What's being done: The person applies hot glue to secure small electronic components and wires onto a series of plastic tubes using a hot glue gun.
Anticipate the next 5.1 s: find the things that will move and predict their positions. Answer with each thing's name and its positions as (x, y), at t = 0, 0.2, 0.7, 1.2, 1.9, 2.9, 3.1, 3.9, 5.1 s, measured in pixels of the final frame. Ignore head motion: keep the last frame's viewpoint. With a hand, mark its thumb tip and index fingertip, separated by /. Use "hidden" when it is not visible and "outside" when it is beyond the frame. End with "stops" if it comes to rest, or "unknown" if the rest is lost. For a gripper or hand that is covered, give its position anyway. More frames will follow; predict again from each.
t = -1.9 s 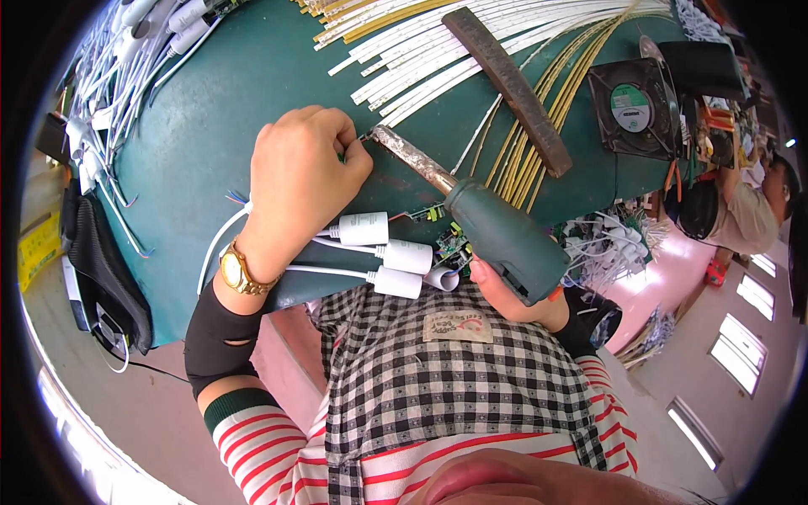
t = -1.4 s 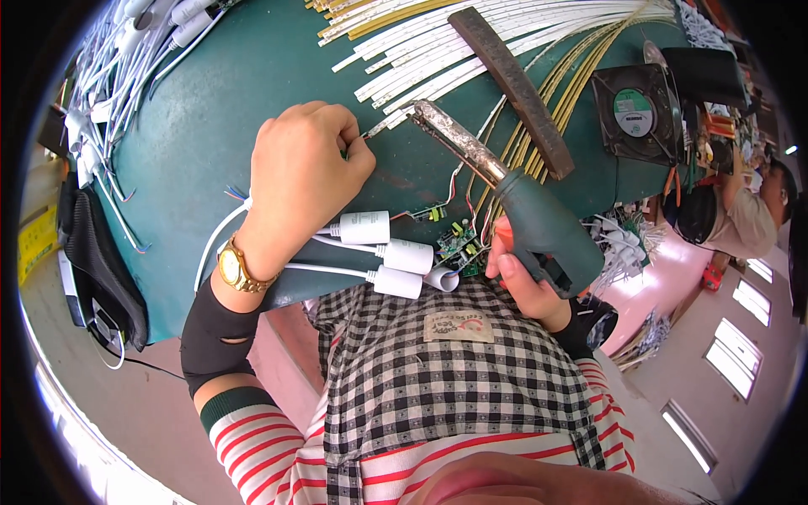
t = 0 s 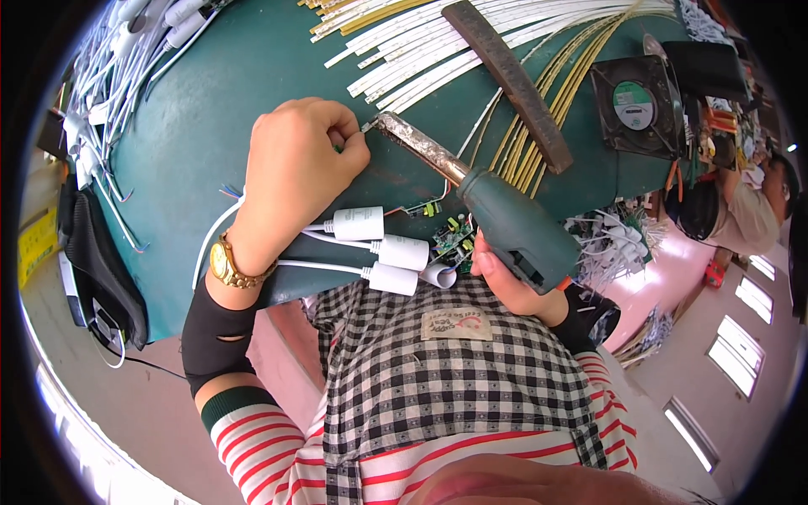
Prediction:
green soldering gun: (505, 217) (506, 216) (496, 215) (528, 215) (571, 201) (585, 208) (581, 209) (573, 216) (568, 213)
white socket with cable and circuit board: (232, 210) (233, 207) (226, 210) (225, 211) hidden (327, 161) hidden hidden (212, 261)
white LED strip: (436, 83) (436, 83) (436, 83) (436, 81) (429, 87) (425, 92) (425, 108) (437, 84) (437, 84)
left hand: (347, 137)/(343, 138) (348, 136)/(343, 137) (346, 136)/(337, 133) (345, 135)/(336, 134) (342, 136)/(333, 133) (333, 143)/(332, 137) (364, 167)/(362, 158) (331, 112)/(326, 108) outside
right hand: (477, 259)/(473, 241) (479, 257)/(475, 242) (475, 255)/(470, 239) (491, 261)/(488, 226) (530, 249)/(528, 208) (548, 247)/(548, 209) (543, 248)/(544, 211) (534, 253)/(539, 219) (532, 251)/(537, 219)

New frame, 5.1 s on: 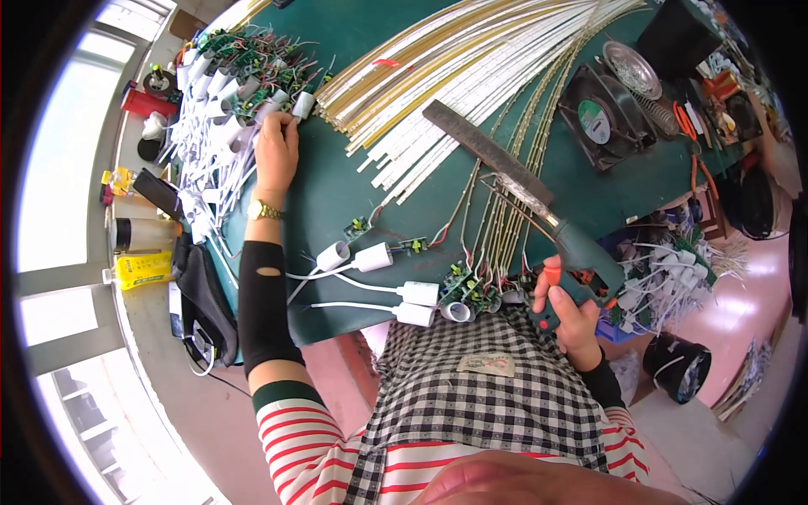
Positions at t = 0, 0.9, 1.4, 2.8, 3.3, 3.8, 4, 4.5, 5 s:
green soldering gun: (576, 246) (551, 240) (525, 242) (506, 279) (536, 268) (536, 263) (536, 264) (535, 265) (527, 272)
white socket with cable and circuit board: (268, 114) (316, 248) (368, 220) (323, 248) stops
left hand: (294, 123)/(288, 117) (392, 214)/(393, 213) (389, 216)/(388, 212) (393, 222)/(393, 219) stops
right hand: (550, 288)/(550, 260) (525, 282)/(522, 251) (503, 289)/(494, 262) (498, 318)/(491, 302) (510, 310)/(500, 270) (506, 303)/(501, 284) (506, 303)/(500, 284) (507, 308)/(498, 273) (506, 310)/(495, 282)

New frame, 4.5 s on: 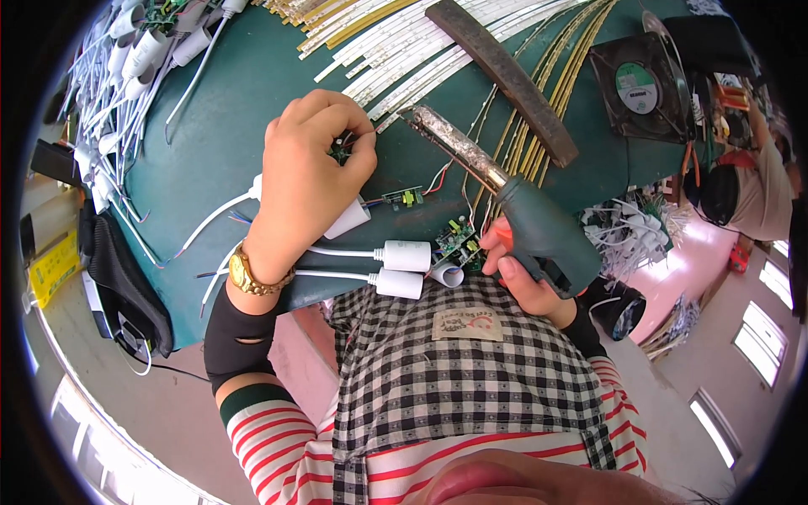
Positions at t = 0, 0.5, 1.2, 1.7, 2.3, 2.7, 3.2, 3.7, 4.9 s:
green soldering gun: (534, 221) (520, 225) (504, 228) (521, 225) (506, 221) (550, 215) (555, 210) (567, 205) (570, 208)
white socket with cable and circuit board: (258, 188) (258, 187) (258, 188) (258, 187) (258, 187) (258, 187) (257, 187) (257, 187) (239, 201)
left hand: (363, 143)/(360, 141) (358, 146)/(357, 141) (357, 145)/(355, 142) (356, 147)/(355, 142) (358, 145)/(355, 141) (356, 143)/(355, 141) (355, 144)/(354, 142) (355, 145)/(354, 142) (354, 166)/(350, 158)
right hand: (495, 266)/(487, 224) (491, 265)/(481, 232) (486, 263)/(480, 242) (493, 266)/(482, 225) (486, 259)/(476, 226) (509, 261)/(502, 216) (515, 258)/(506, 214) (525, 251)/(515, 212) (533, 255)/(525, 209)

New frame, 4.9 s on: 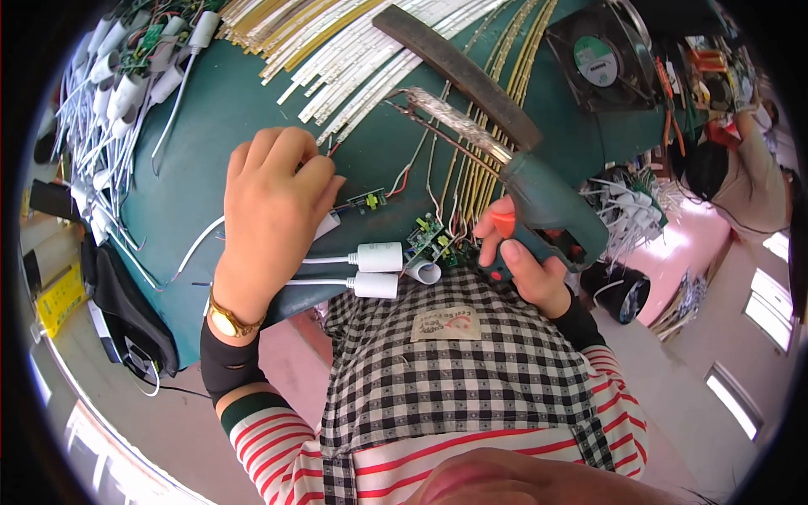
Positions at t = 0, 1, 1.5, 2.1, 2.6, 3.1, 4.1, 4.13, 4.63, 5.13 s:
green soldering gun: (539, 193) (529, 198) (506, 193) (476, 211) (505, 203) (520, 196) (538, 196) stops
white socket with cable and circuit board: (220, 222) (239, 199) (241, 199) (239, 199) (234, 202) (233, 200) (231, 214) stops
white socket with cable and circuit board: hidden hidden hidden hidden hidden hidden hidden hidden (196, 12) (193, 113)
white LED strip: (371, 91) (373, 91) (374, 91) (376, 88) (371, 91) (371, 90) (361, 94) (360, 93) (342, 101) (342, 101)
left hand: (323, 179)/(316, 172) (317, 142)/(311, 137) (332, 149)/(329, 149) (333, 149)/(332, 149) (331, 148)/(331, 150) (336, 144)/(333, 150) (318, 156)/(316, 149) (318, 157)/(316, 151) (193, 18)/(196, 10) (186, 140)/(186, 109)
right hand: (505, 245)/(494, 200) (498, 245)/(486, 205) (477, 243)/(464, 206) (458, 256)/(457, 243) (479, 251)/(469, 216) (486, 245)/(481, 206) (505, 235)/(502, 201) stops

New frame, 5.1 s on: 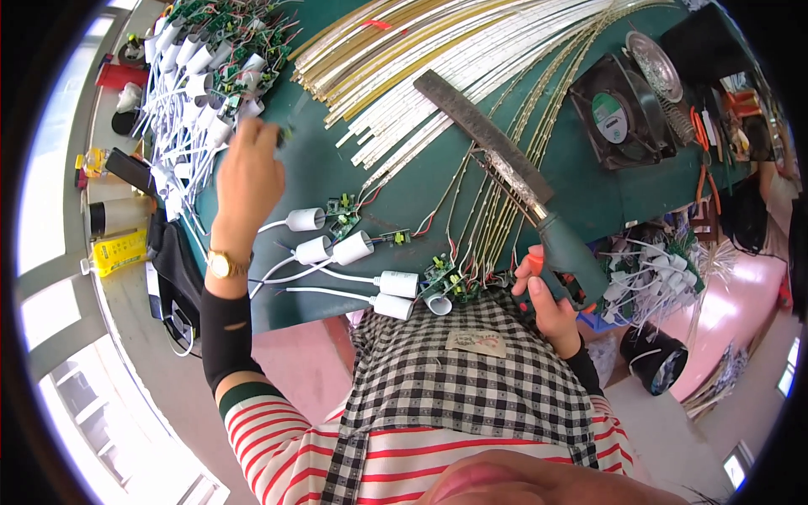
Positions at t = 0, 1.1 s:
white socket with cable and circuit board: (280, 135) (321, 169)
left hand: (272, 155)/(275, 130) (317, 179)/(308, 172)

